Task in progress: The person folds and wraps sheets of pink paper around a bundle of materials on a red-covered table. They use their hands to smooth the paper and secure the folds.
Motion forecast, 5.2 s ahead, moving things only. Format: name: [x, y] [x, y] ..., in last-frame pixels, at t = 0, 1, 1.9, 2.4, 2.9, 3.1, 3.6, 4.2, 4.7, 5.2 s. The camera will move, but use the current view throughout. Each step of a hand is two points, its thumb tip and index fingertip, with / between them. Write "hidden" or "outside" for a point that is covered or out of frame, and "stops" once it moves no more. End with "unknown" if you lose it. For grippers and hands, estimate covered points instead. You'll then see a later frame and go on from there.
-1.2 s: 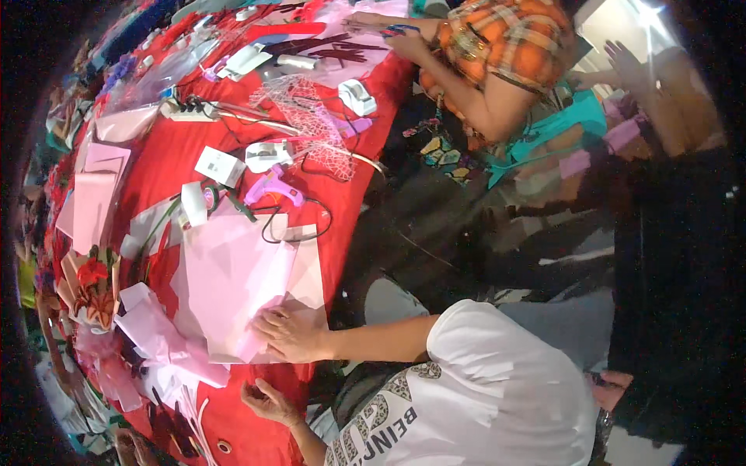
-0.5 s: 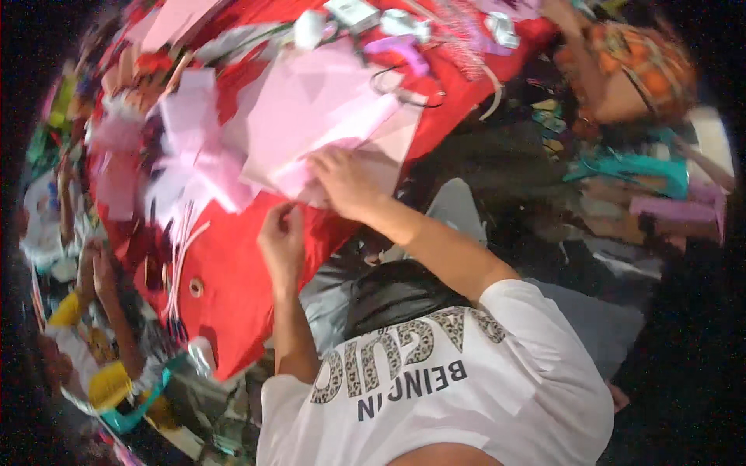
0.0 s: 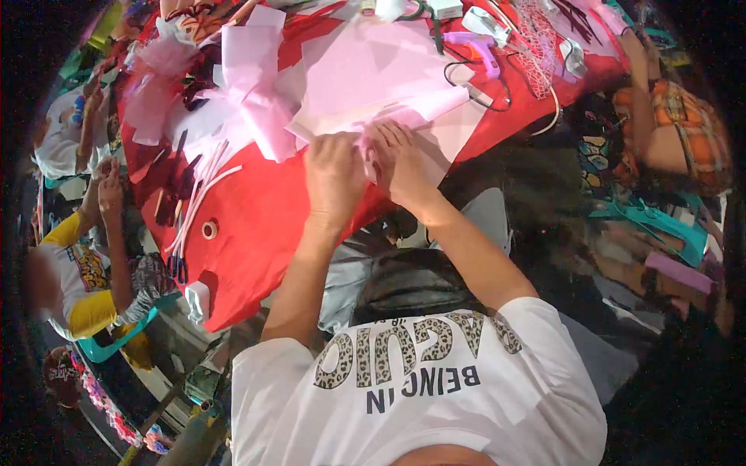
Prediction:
left hand: [355, 153]/[357, 135] [381, 156]/[383, 129] [391, 152]/[390, 124] [383, 153]/[385, 120] [382, 161]/[383, 132] [376, 157]/[379, 133] [349, 134]/[335, 121] [365, 115]/[363, 101] [376, 147]/[383, 131] [377, 146]/[382, 133]
right hand: [375, 154]/[372, 126] [404, 116]/[399, 107] [393, 102]/[383, 88] [408, 100]/[395, 86] [384, 98]/[371, 85] [384, 101]/[373, 88] [373, 110]/[370, 85] [383, 103]/[391, 76] [398, 96]/[404, 71] [401, 97]/[400, 75]

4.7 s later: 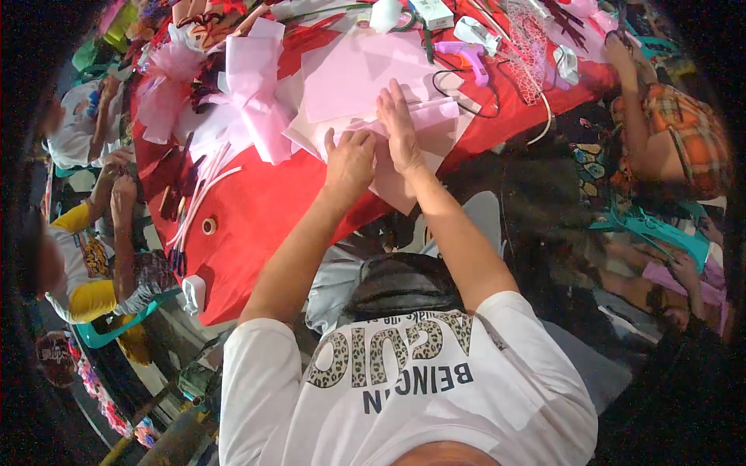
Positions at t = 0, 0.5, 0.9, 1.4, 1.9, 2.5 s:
left hand: [369, 154]/[376, 139] [369, 153]/[375, 141] [336, 128]/[338, 119] [377, 154]/[385, 131] stops
right hand: [387, 105]/[396, 81] [391, 106]/[393, 85] [388, 118]/[381, 89] [390, 105]/[391, 84] [423, 98]/[423, 79] [421, 100]/[415, 80]

